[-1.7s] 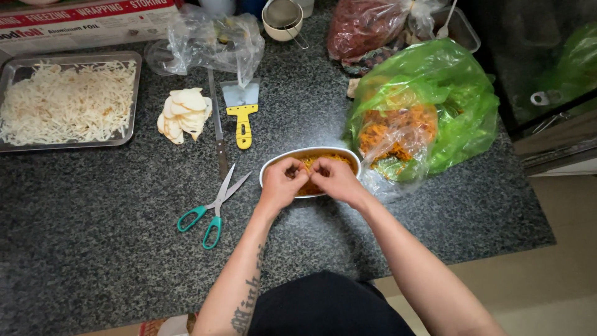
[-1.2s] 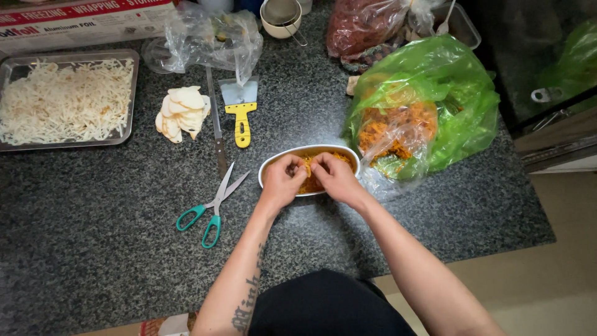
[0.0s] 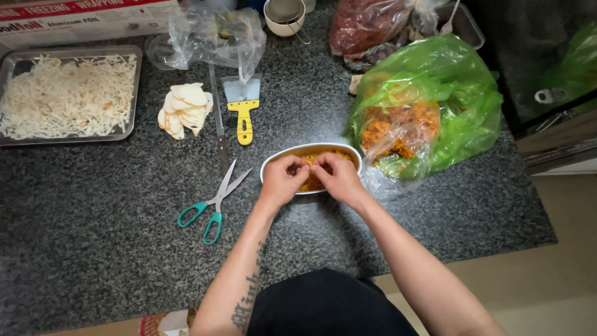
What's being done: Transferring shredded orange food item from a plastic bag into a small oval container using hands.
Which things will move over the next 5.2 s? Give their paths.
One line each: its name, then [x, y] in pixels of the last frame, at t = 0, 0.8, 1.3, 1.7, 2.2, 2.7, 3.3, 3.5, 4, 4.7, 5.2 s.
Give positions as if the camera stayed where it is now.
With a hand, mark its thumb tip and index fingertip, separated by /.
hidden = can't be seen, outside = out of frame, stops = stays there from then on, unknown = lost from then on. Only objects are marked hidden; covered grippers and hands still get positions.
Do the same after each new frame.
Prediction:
left hand: [309, 172]/[306, 168] [310, 173]/[307, 169] [304, 166]/[304, 161] [308, 169]/[306, 164] [308, 169]/[306, 164] [304, 169]/[304, 164] [302, 167]/[302, 162] [292, 159]/[293, 155] [294, 158]/[296, 155] [307, 169]/[305, 162] [307, 172]/[305, 168]
right hand: [312, 171]/[314, 169] [314, 170]/[314, 168] [312, 174]/[315, 171] [312, 170]/[313, 168] [312, 170]/[314, 168] [310, 172]/[313, 169] [317, 166]/[315, 168] [321, 163]/[319, 163] [313, 169]/[313, 163] [313, 169]/[312, 169] [312, 174]/[313, 172]

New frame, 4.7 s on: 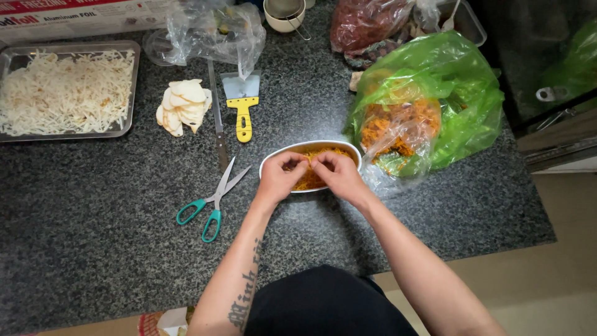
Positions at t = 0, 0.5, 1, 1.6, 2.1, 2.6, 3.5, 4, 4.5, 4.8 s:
left hand: [307, 166]/[305, 160] [307, 170]/[305, 166] [307, 171]/[304, 168] [309, 170]/[310, 168] [306, 167]/[310, 168] [294, 159]/[299, 158] [295, 157]/[301, 163] [307, 164]/[308, 163] [309, 168]/[307, 163] [309, 170]/[306, 168]
right hand: [313, 167]/[312, 167] [312, 171]/[313, 170] [313, 171]/[313, 167] [310, 170]/[312, 165] [310, 169]/[312, 164] [330, 150]/[324, 149] [312, 164]/[312, 163] [314, 162]/[314, 159] [309, 173]/[314, 170] [309, 174]/[313, 171]

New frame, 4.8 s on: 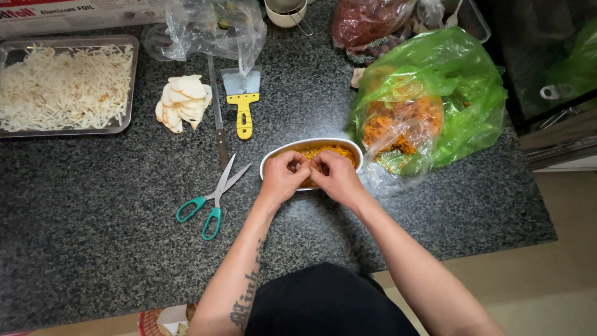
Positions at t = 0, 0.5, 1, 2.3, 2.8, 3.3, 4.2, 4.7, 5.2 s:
left hand: [310, 168]/[307, 166] [308, 168]/[307, 165] [309, 170]/[305, 167] [288, 155]/[289, 153] [299, 160]/[298, 155] [310, 166]/[305, 157] [315, 168]/[311, 160] [311, 167]/[310, 165] [308, 165]/[307, 161]
right hand: [310, 172]/[315, 169] [312, 170]/[314, 167] [311, 173]/[314, 169] [327, 158]/[322, 156] [316, 167]/[316, 158] [318, 163]/[313, 155] [318, 160]/[315, 153] [316, 162]/[314, 156] [314, 165]/[312, 162]

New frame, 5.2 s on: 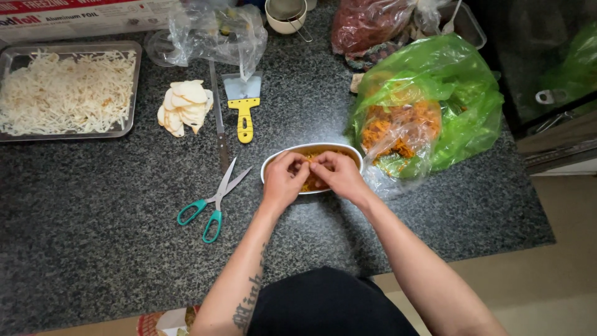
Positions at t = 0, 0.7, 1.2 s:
left hand: [308, 168]/[307, 164] [312, 166]/[308, 160] [298, 161]/[297, 159]
right hand: [314, 167]/[312, 165] [315, 164]/[314, 166] [329, 150]/[322, 153]

